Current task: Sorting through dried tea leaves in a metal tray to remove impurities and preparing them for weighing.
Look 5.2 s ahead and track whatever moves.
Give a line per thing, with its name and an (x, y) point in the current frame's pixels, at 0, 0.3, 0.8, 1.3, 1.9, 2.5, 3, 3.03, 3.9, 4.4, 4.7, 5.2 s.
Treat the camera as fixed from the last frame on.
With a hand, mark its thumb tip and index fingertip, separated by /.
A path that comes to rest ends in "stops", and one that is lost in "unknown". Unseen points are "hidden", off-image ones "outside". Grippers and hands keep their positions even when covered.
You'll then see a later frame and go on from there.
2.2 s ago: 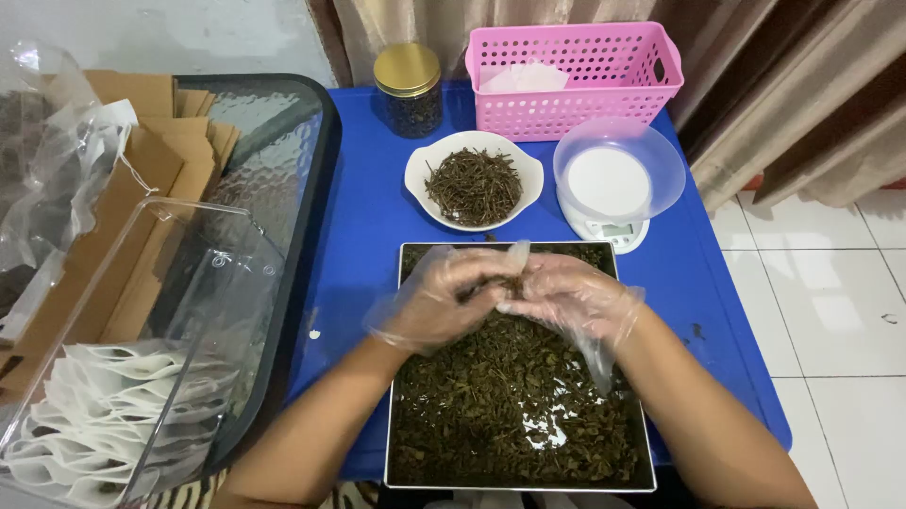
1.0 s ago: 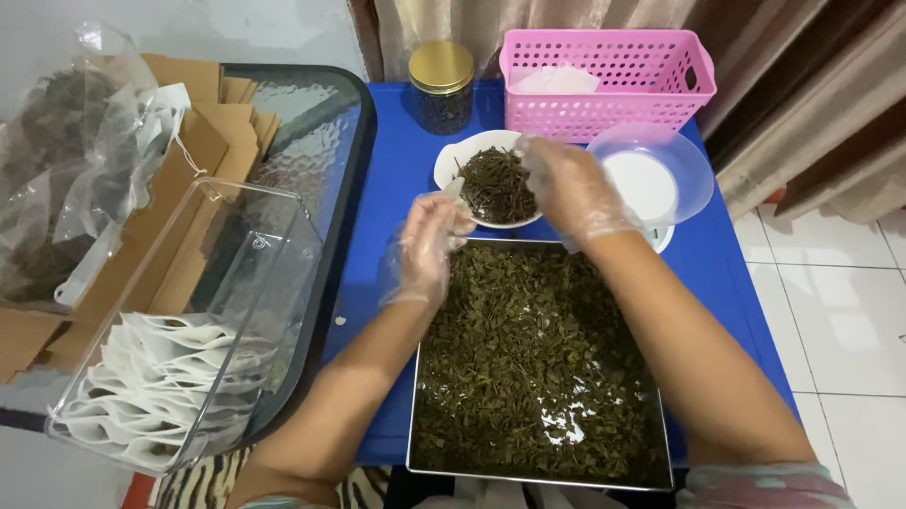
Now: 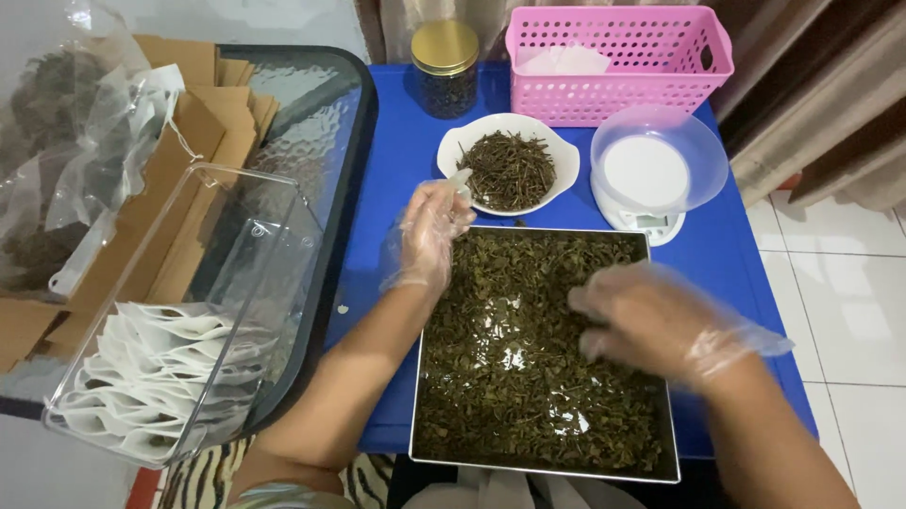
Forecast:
left hand: (444, 186)/(448, 188) (490, 202)/(496, 203) (530, 259)/(535, 256) (515, 274)/(532, 274) (520, 287)/(521, 288) (522, 270)/(520, 280) (523, 273)/(513, 285) (521, 274)/(512, 284) (525, 273)/(526, 280) (529, 312)/(547, 279) (523, 304)/(535, 279) (522, 282)/(525, 275)
right hand: (576, 345)/(583, 321) (555, 341)/(529, 300) (585, 304)/(578, 290) (563, 339)/(569, 340) (578, 309)/(590, 320) (577, 281)/(578, 267) (584, 264)/(578, 254) (586, 263)/(578, 251) (552, 292)/(566, 281) (580, 269)/(577, 253) (576, 298)/(573, 278) (603, 263)/(594, 250)

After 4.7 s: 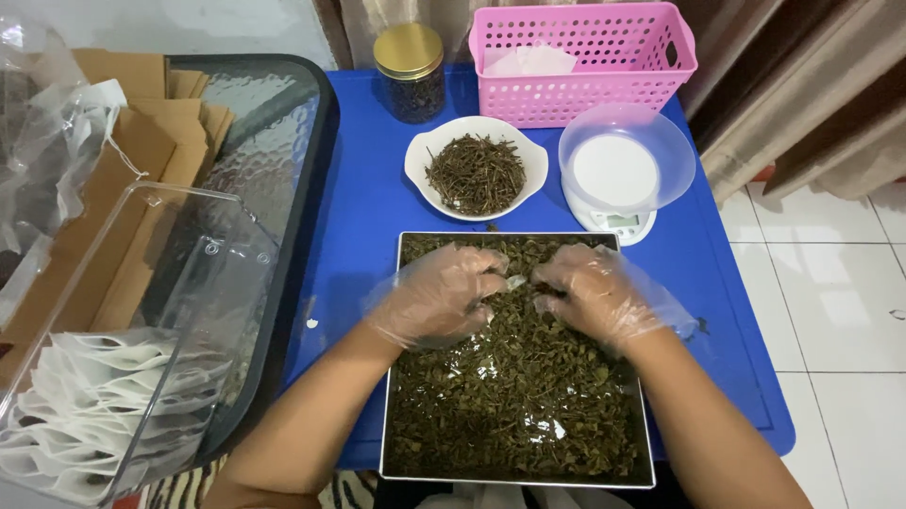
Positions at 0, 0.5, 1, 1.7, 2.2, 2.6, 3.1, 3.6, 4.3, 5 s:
small pinch of tea stems: hidden hidden hidden hidden hidden hidden hidden (541, 264) (524, 281) (517, 279)
left hand: (490, 312)/(503, 286) (486, 291)/(491, 283) (489, 274)/(489, 288) (490, 281)/(481, 293) (499, 275)/(481, 302) (492, 270)/(478, 302) (495, 276)/(487, 295) (500, 285)/(504, 277) (524, 310)/(525, 290) (513, 293)/(516, 281)
right hand: (547, 302)/(543, 283) (570, 267)/(560, 254) (549, 300)/(559, 279) (553, 268)/(544, 253) (559, 268)/(561, 266) (553, 276)/(541, 271) (537, 288)/(532, 273) (545, 270)/(538, 256) (530, 283)/(524, 264) (530, 286)/(515, 267)

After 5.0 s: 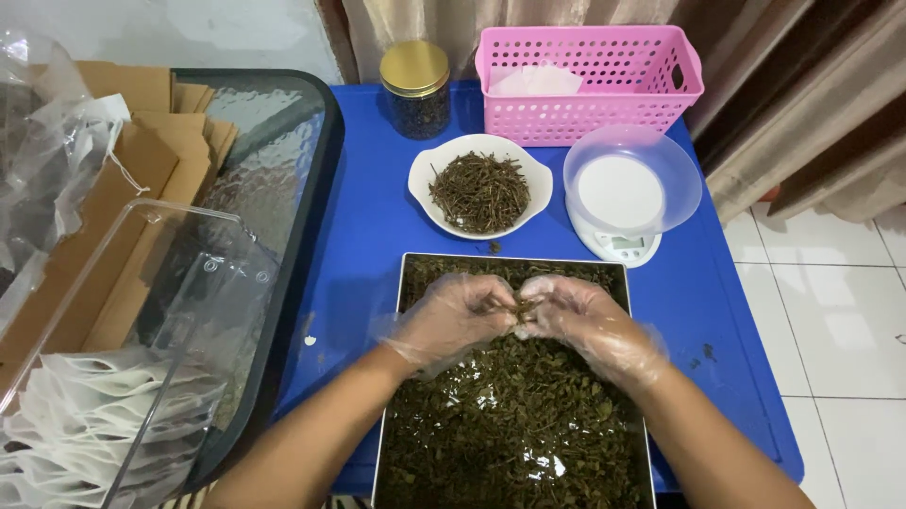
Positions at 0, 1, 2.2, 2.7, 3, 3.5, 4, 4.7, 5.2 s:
small pinch of tea stems: (521, 305) (546, 279) (513, 303) (518, 300) (522, 295) (523, 292) (543, 213) hidden hidden
left hand: (516, 320)/(519, 308) (506, 327)/(517, 318) (504, 295)/(507, 289) (508, 295)/(505, 288) (500, 295)/(496, 289) (503, 293)/(498, 295) (500, 348)/(515, 338) (507, 388)/(512, 332) (482, 319)/(502, 318)
right hand: (534, 313)/(519, 293) (551, 281)/(546, 272) (523, 302)/(516, 286) (536, 303)/(529, 293) (539, 299)/(532, 288) (541, 294)/(538, 282) (560, 216)/(553, 201) (469, 217)/(471, 196) (519, 320)/(515, 314)

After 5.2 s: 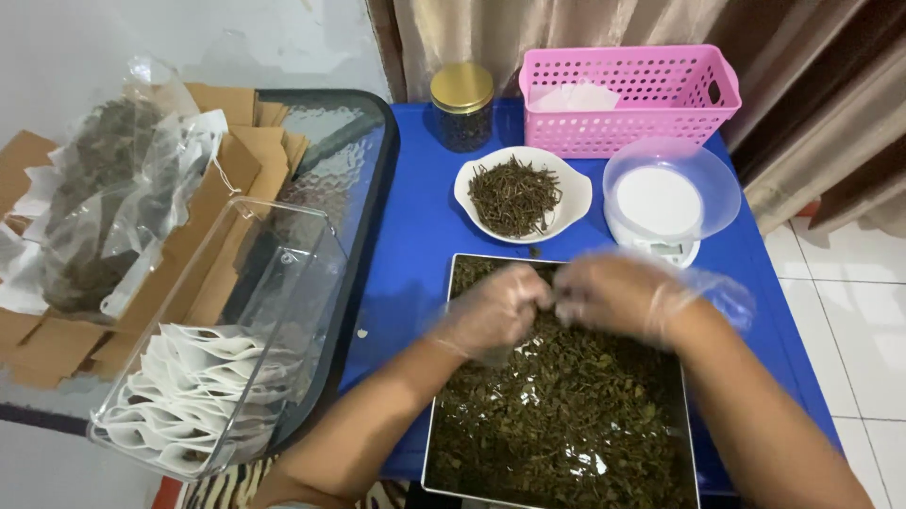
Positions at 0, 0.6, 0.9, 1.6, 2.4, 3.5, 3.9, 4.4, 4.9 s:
left hand: (527, 314)/(546, 313) (509, 265)/(520, 277) (514, 269)/(515, 286) (498, 255)/(521, 267) (557, 337)/(569, 328) (558, 357)/(568, 338) (559, 321)/(561, 312) (542, 321)/(540, 325) (545, 308)/(543, 315)
right hand: (564, 314)/(559, 309) (573, 379)/(575, 341) (557, 479)/(479, 405) (597, 335)/(564, 295) (584, 354)/(575, 335) (592, 279)/(580, 277) (614, 261)/(597, 245) (599, 290)/(591, 288) (574, 313)/(567, 305)

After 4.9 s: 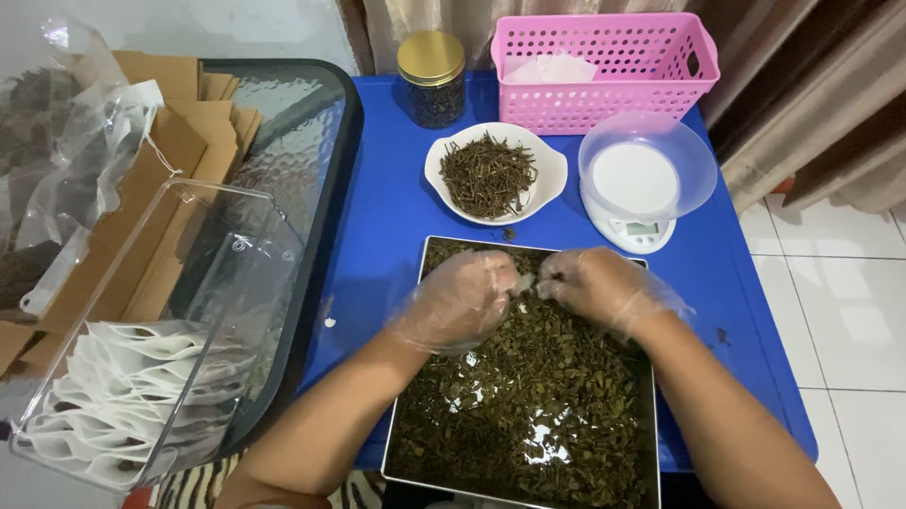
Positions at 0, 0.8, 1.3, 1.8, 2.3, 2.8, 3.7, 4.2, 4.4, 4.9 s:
square metal tray of tea leaves: (527, 368) (527, 368) (527, 368) (527, 368) (527, 368) (527, 368) (518, 376) (519, 384) stops
left hand: (515, 292)/(514, 299) (531, 317)/(545, 268) (514, 317)/(522, 278) (491, 278)/(505, 262) (484, 238)/(494, 239) (445, 200)/(467, 210) (482, 255)/(481, 249) (471, 272)/(464, 272) (470, 273)/(467, 267) (459, 282)/(446, 282)
right hand: (546, 296)/(540, 288) (556, 238)/(542, 253) (526, 123)/(524, 120) (518, 176)/(516, 164) (523, 404)/(520, 393) (499, 419)/(482, 366) (536, 254)/(530, 224) (512, 260)/(502, 235) (495, 238)/(506, 245) (505, 261)/(494, 247)

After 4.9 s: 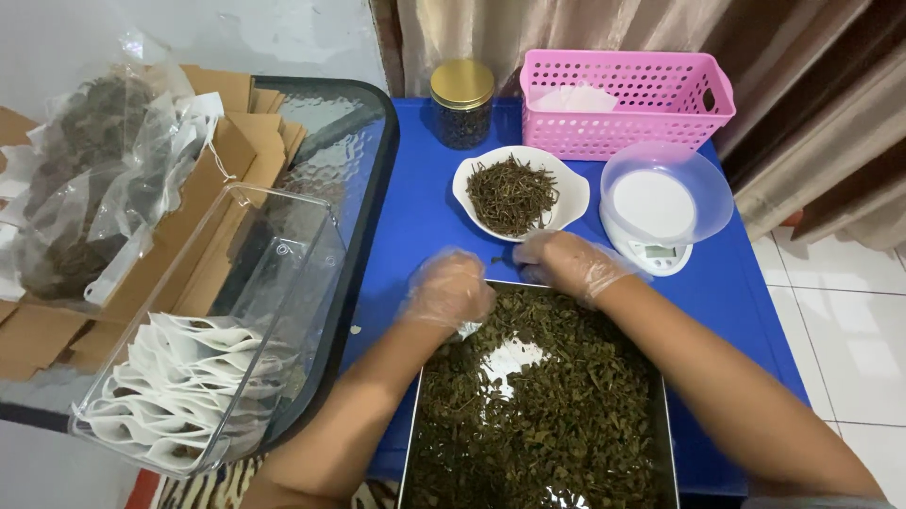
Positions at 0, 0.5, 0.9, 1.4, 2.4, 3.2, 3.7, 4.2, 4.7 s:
square metal tray of tea leaves: (541, 404) (540, 405) (540, 402) (549, 368) (547, 347) (555, 350) stops
left hand: (484, 296)/(471, 294) (484, 296)/(465, 298) (487, 273)/(493, 278) (489, 255)/(485, 254) (477, 234)/(469, 229) (466, 234)/(475, 240) (458, 241)/(479, 233) (456, 249)/(476, 233) (453, 251)/(471, 236)
right hand: (526, 277)/(516, 264) (502, 275)/(508, 282) (563, 280)/(554, 275) (580, 304)/(560, 280) (629, 239)/(634, 224) (558, 398)/(525, 333) (499, 429)/(467, 345) (549, 368)/(515, 326) (448, 362)/(451, 288)

